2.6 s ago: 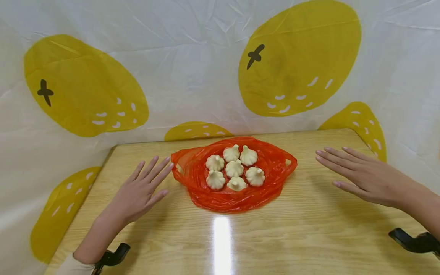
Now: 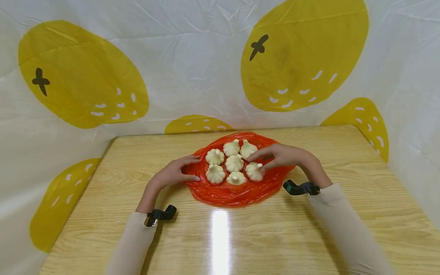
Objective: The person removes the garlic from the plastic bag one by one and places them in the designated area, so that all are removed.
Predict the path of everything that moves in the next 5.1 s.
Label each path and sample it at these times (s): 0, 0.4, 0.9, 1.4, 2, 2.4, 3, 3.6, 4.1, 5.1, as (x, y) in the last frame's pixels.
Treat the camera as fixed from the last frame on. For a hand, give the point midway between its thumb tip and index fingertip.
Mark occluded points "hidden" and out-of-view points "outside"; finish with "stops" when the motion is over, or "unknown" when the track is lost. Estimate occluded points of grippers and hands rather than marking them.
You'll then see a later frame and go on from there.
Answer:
white garlic bulb: (254, 171) (254, 171) (254, 171) (254, 171) (255, 173) (255, 172) (256, 170) (264, 165) (270, 160) (288, 151)
right hand: (259, 167) (260, 168) (259, 170) (258, 172) (258, 171) (259, 171) (261, 168) (268, 165) (275, 159) (296, 151)

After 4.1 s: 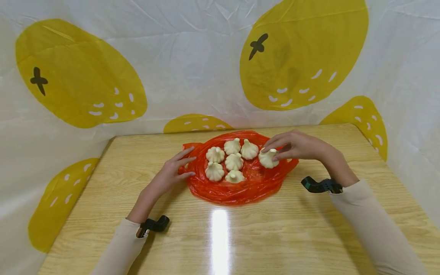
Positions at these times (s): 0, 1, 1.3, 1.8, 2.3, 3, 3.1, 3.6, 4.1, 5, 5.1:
white garlic bulb: (269, 158) (287, 150) (292, 148) (302, 149) (306, 147) (305, 148) (305, 149) (306, 150) (306, 149) (309, 147) (309, 146)
right hand: (274, 158) (295, 149) (300, 147) (309, 149) (314, 147) (311, 146) (310, 146) (312, 148) (312, 146) (315, 142) (315, 142)

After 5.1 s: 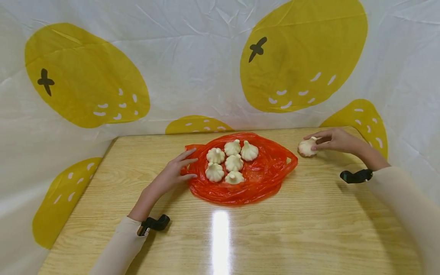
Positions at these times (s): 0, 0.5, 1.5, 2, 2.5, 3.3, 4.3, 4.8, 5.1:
white garlic bulb: (234, 177) (234, 177) (234, 177) (234, 177) (234, 177) (233, 179) (246, 169) (255, 163) (258, 161)
right hand: (315, 144) (314, 136) (274, 161) (253, 178) (239, 180) (235, 181) (251, 168) (260, 162) (264, 161)

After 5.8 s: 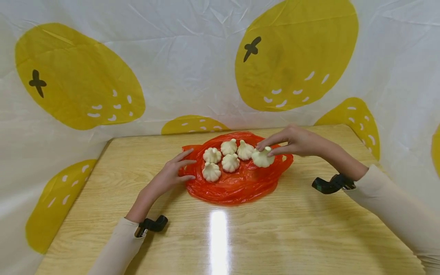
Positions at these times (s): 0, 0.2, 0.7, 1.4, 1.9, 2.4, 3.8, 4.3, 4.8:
white garlic bulb: (263, 157) (265, 157) (269, 154) (277, 151) (286, 147) (294, 144) (307, 137) (314, 135) (324, 137)
right hand: (269, 154) (271, 154) (276, 152) (286, 149) (296, 144) (305, 141) (319, 131) (326, 129) (333, 131)

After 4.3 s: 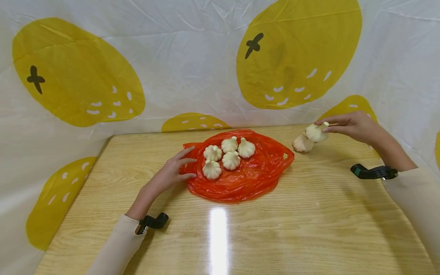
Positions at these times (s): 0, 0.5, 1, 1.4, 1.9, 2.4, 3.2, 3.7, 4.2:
white garlic bulb: (316, 133) (326, 135) (328, 143) stops
right hand: (328, 127) (335, 130) (334, 138) (330, 139) (331, 139) (330, 132) (286, 142) (261, 151) (245, 154)

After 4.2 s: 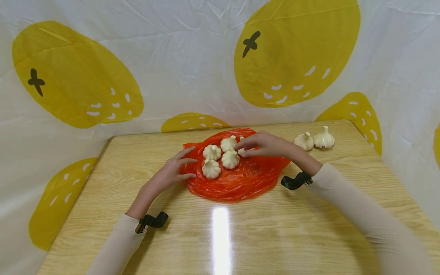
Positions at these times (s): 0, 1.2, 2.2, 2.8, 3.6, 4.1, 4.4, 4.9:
white garlic bulb: (230, 160) (230, 160) (233, 161) (235, 161) (242, 160) (246, 159) (249, 158) (254, 156)
right hand: (244, 153) (237, 155) (241, 156) (243, 156) (251, 156) (255, 156) (258, 154) (263, 152)

